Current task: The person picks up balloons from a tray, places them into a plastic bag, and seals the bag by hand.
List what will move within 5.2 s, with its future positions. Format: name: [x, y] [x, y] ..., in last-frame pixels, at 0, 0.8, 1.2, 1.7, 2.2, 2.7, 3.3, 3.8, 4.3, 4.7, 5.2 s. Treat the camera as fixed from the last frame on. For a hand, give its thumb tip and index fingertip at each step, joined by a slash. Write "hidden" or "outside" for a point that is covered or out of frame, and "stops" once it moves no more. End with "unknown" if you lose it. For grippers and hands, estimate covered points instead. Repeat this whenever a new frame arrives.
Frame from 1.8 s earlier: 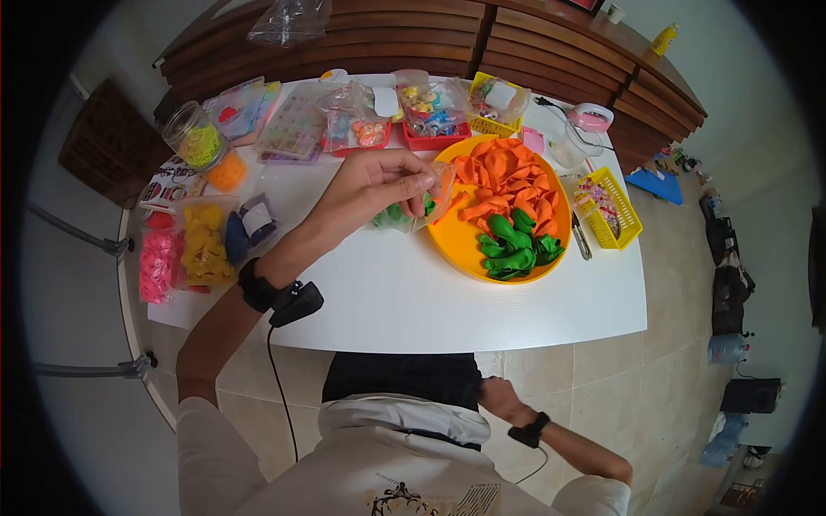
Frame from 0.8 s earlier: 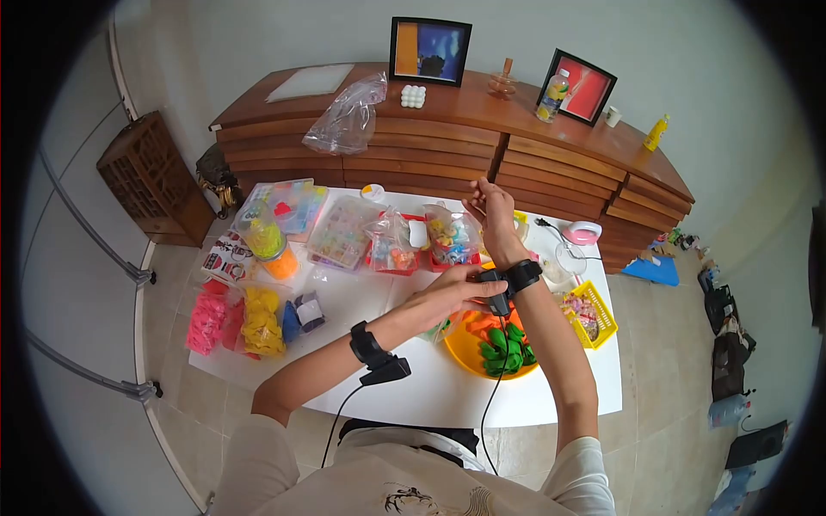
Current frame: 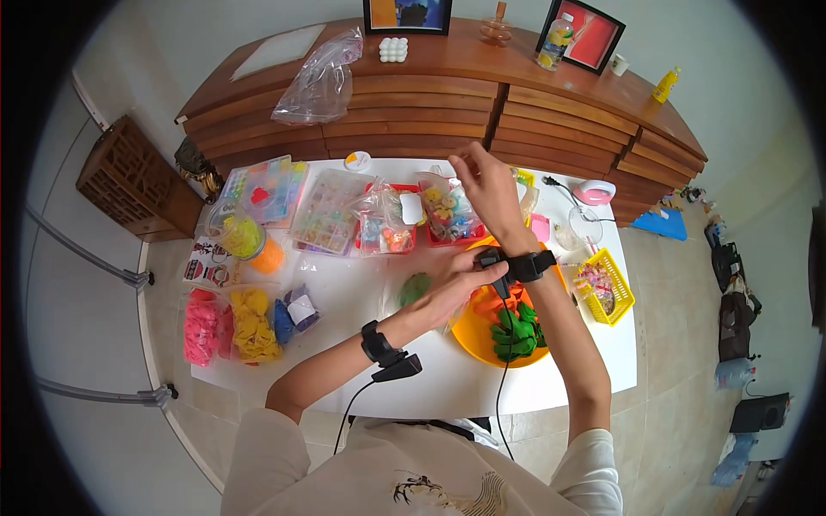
clear zip plastic bag: [418, 293] [418, 293] [418, 293] [418, 293] [418, 293] [418, 293] [451, 300] [442, 304] [454, 280] [447, 276] [451, 271]
green balloon: hidden hidden hidden hidden hidden hidden hidden hidden [510, 315] [515, 274] [497, 258]
left hand: [501, 260]/[511, 258] [407, 172]/[427, 176] [346, 148]/[361, 150] [337, 168]/[351, 168] [368, 194]/[371, 195] [356, 200]/[365, 201] [445, 294]/[436, 290] [449, 290]/[445, 289] [456, 257]/[453, 262] [476, 255]/[464, 263] [477, 245]/[470, 253]
right hand: [454, 160]/[462, 161] [457, 172]/[447, 189] [338, 325]/[362, 293] [333, 293]/[329, 305] [337, 294]/[330, 306] [390, 293]/[377, 292] [480, 289]/[473, 295] [452, 327]/[432, 310] [508, 321]/[517, 311] [519, 280]/[522, 276] [501, 256]/[503, 250]

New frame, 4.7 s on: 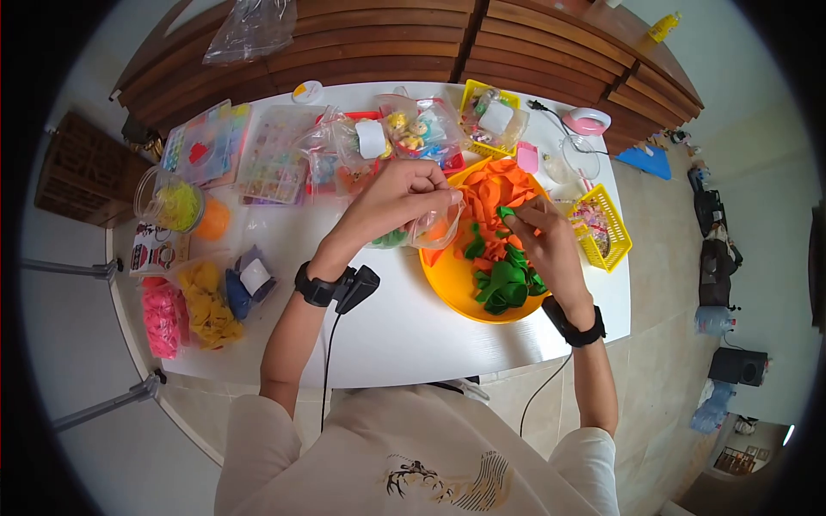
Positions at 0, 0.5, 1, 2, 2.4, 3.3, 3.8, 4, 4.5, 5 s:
clear zip plastic bag: [421, 227] [426, 220] [410, 213] [418, 208] [412, 216] [425, 215] [418, 210] [419, 210] [411, 226] [413, 209]
green balloon: [505, 215] [484, 197] [442, 200] [472, 207] [442, 183] hidden hidden hidden hidden hidden
green balloon: hidden hidden hidden hidden hidden [517, 243] [512, 229] [510, 223] hidden hidden
green balloon: hidden hidden hidden hidden hidden hidden [490, 244] [473, 252] stops
left hand: [457, 196]/[442, 206] [457, 182]/[448, 192] [443, 157]/[439, 176] [440, 157]/[438, 178] [437, 154]/[435, 176] [447, 163]/[441, 186] [442, 155]/[437, 178] [443, 155]/[440, 179] [443, 161]/[439, 183] [437, 151]/[432, 175]
right hand: [510, 223]/[513, 219] [488, 195]/[491, 187] [452, 197]/[454, 189] [479, 219]/[483, 210] [436, 192]/[440, 187] [518, 249]/[528, 242] [503, 231]/[522, 233] [509, 216]/[526, 224] [436, 230]/[433, 223] [482, 251]/[488, 237]

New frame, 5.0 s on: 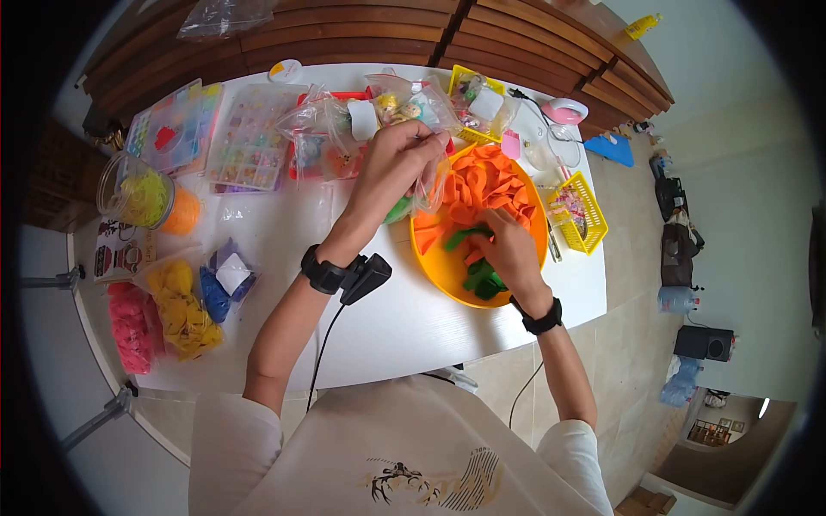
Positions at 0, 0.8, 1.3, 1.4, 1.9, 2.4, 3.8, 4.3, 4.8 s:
green balloon: [465, 236] [441, 204] [440, 229] [440, 230] [444, 187] hidden hidden hidden hidden
green balloon: hidden hidden hidden hidden hidden hidden [509, 261] [531, 220] [470, 184]
green balloon: hidden hidden hidden hidden hidden hidden hidden [502, 219] [445, 237]
right hand: [473, 236]/[479, 222] [465, 216]/[443, 190] [468, 250]/[476, 239] [443, 246]/[453, 235] [450, 203]/[455, 189] [499, 223]/[497, 202] [505, 253]/[507, 246] [547, 209]/[540, 206] [484, 195]/[487, 190]

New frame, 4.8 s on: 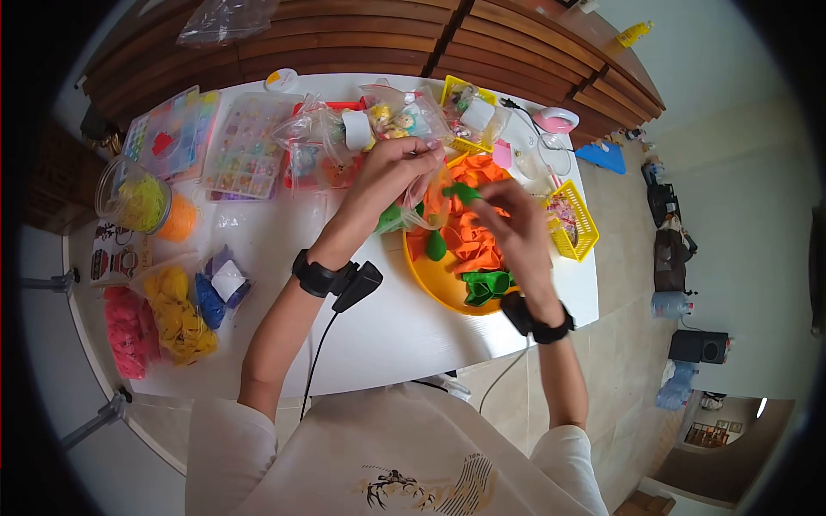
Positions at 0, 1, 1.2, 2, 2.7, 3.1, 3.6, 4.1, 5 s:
green balloon: [436, 245] [477, 212] hidden hidden hidden hidden hidden hidden hidden
green balloon: hidden hidden hidden [514, 271] [500, 239] [469, 224] [424, 204] hidden hidden
right hand: [474, 204]/[478, 199] [480, 222]/[486, 217] [424, 211]/[428, 197] [501, 277]/[508, 269] [512, 245]/[519, 238] [421, 224]/[421, 209] [482, 271]/[489, 263] [481, 277]/[491, 272] [468, 223]/[466, 207]

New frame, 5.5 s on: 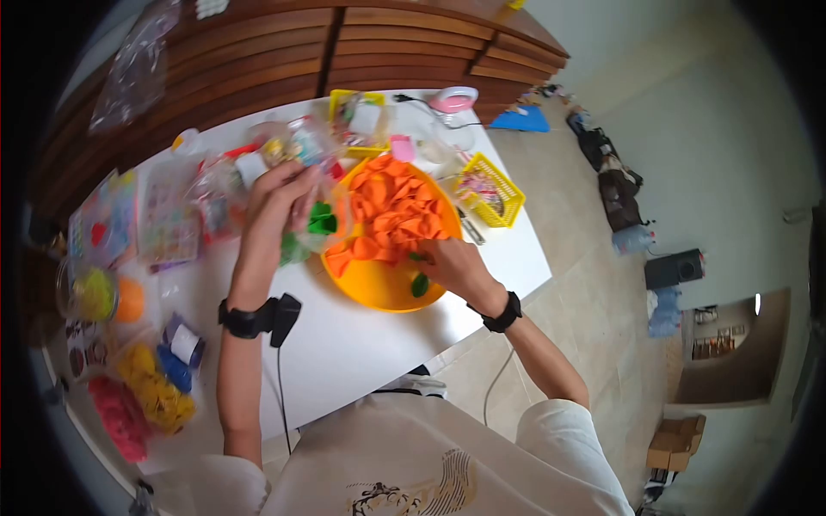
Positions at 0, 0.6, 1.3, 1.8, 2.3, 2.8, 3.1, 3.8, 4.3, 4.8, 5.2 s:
clear zip plastic bag: [316, 223] [311, 224] [307, 223] [313, 223] [304, 230] [310, 226] [309, 227] [309, 224] [305, 227] [298, 227] [311, 236]
green balloon: [418, 258] [405, 229] hidden hidden hidden hidden hidden hidden hidden hidden hidden
green balloon: [419, 284] [390, 242] [379, 245] [399, 198] [311, 207] [316, 208] [319, 206] hidden hidden hidden hidden
green balloon: hidden [436, 262] [436, 262] [436, 262] [436, 262] [437, 251] [392, 200] hidden hidden hidden hidden
green balloon: hidden hidden hidden hidden hidden [425, 264] [425, 264] [436, 260] [377, 199] hidden hidden
left hand: [315, 165]/[310, 192] [311, 166]/[312, 184] [312, 165]/[311, 188] [318, 169]/[318, 191] [313, 166]/[312, 191] [315, 169]/[313, 193] [315, 165]/[312, 194] [316, 164]/[309, 194] [309, 163]/[307, 191] [302, 161]/[299, 189] [325, 197]/[314, 195]
right hand: [420, 262]/[425, 257] [414, 224]/[416, 221] [381, 212]/[380, 197] [409, 210]/[416, 207] [358, 221]/[343, 208] [440, 247]/[449, 244] [412, 209]/[414, 203] [439, 260]/[453, 254] [400, 210]/[409, 205] [360, 200]/[365, 197] [341, 191]/[343, 193]

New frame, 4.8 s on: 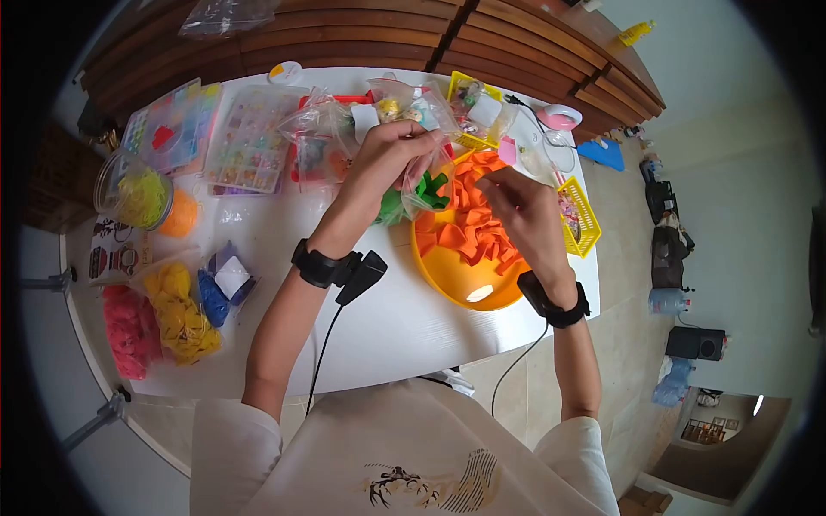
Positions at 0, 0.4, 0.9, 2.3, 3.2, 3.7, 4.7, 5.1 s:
clear zip plastic bag: [413, 196] [416, 208] [399, 198] [398, 222] [406, 242] stops
left hand: [438, 132]/[427, 159] [445, 175]/[433, 169] [376, 158]/[373, 150] [339, 192]/[346, 182] [377, 209]/[374, 200] [383, 218]/[375, 207] [408, 224]/[397, 210] [410, 224]/[405, 213]
right hand: [481, 191]/[484, 188] [459, 174]/[458, 176] [467, 178]/[468, 180] [453, 209]/[458, 204] [439, 225]/[443, 221] [436, 222]/[444, 219] [430, 226]/[435, 218] [430, 226]/[436, 215]

